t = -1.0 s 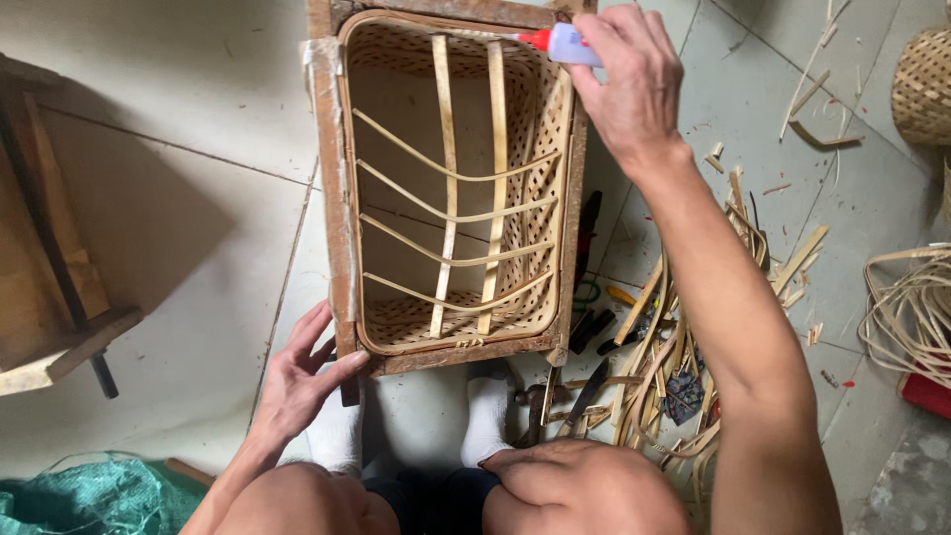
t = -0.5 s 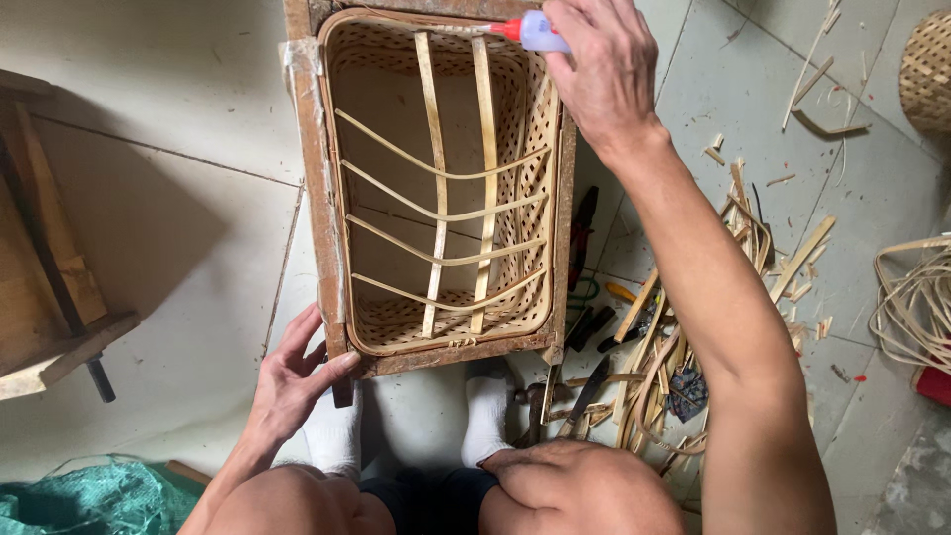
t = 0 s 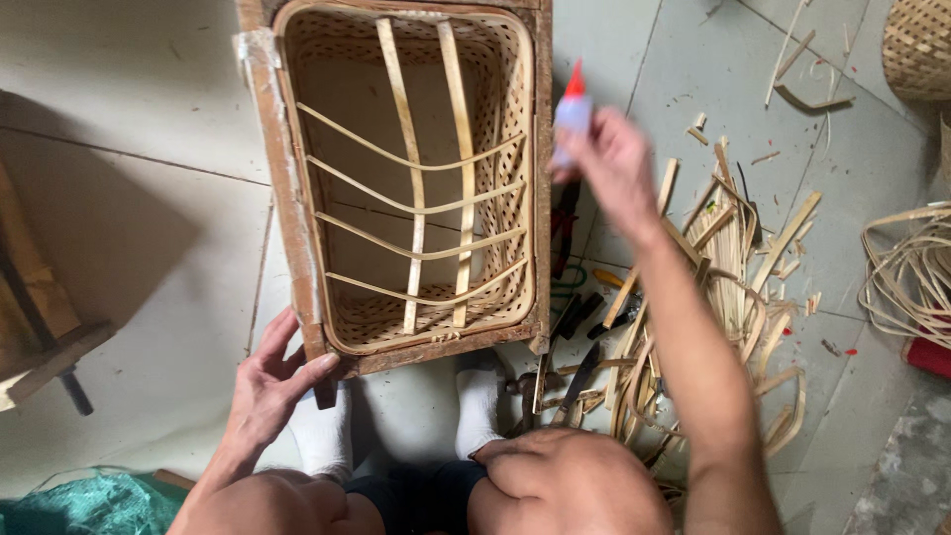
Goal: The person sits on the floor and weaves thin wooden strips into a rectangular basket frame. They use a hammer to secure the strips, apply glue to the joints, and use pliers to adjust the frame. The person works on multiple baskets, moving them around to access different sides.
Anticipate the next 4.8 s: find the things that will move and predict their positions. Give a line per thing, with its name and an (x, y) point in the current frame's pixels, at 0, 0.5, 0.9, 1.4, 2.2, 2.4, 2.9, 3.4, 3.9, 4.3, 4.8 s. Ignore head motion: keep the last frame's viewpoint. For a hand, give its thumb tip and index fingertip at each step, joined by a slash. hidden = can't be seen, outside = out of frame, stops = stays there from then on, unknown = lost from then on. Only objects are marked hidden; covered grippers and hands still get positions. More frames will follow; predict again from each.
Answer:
small glue bottle with red nozzle: (572, 119) (550, 147) (551, 143) (549, 222) (543, 285) (542, 302) (552, 346) (547, 329) (510, 332) (498, 330) (471, 338)
right hand: (561, 129)/(564, 118) (552, 150)/(548, 163) (551, 141)/(549, 154) (554, 222)/(547, 225) (543, 285)/(540, 291) (542, 306)/(540, 311) (542, 358)/(557, 329) (550, 338)/(554, 312) (517, 342)/(515, 317) (511, 336)/(505, 316) (484, 345)/(477, 324)

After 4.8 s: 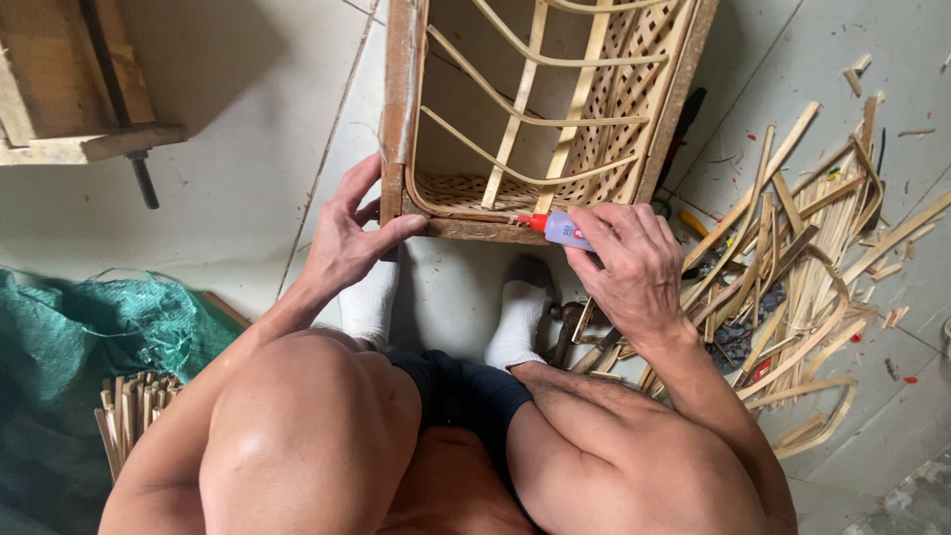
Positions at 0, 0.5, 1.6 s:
small glue bottle with red nozzle: (563, 229) (606, 199) (685, 1)
left hand: (420, 223)/(391, 147) (413, 225)/(387, 150) (376, 156)/(376, 123)
right hand: (574, 242)/(577, 214) (594, 219)/(612, 181) (654, 17)/outside

